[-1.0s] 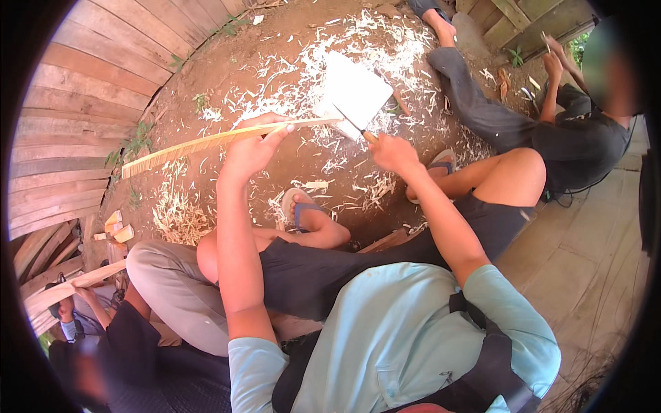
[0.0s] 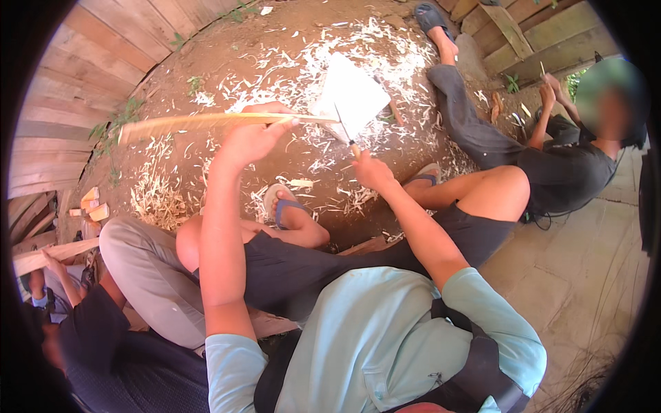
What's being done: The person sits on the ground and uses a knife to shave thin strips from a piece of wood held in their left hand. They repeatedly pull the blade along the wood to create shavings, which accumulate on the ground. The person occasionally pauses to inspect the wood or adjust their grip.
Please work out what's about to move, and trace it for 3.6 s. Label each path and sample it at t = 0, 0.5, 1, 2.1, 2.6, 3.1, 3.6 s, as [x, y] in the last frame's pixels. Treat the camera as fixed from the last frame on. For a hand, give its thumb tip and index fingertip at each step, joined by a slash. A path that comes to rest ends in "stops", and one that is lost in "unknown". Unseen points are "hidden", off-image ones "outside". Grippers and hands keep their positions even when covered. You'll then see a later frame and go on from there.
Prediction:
long pale wooden strip: [227, 119] [222, 119] [248, 68] [233, 112] [240, 115] [246, 112] [246, 108]
knife with wooden handle: [348, 137] [366, 122] [383, 108] [372, 59] [355, 125] [359, 144] [360, 140]
left hand: [292, 120]/[289, 120] [292, 121]/[288, 121] [279, 115]/[281, 116] [282, 109]/[286, 104] [289, 117]/[294, 109] [294, 117]/[297, 110] [298, 116]/[303, 107]
right hand: [355, 149]/[365, 152] [364, 134]/[369, 127] [366, 140]/[375, 145] [390, 91]/[389, 91] [365, 140]/[374, 143] [365, 164]/[374, 162] [373, 160]/[382, 158]

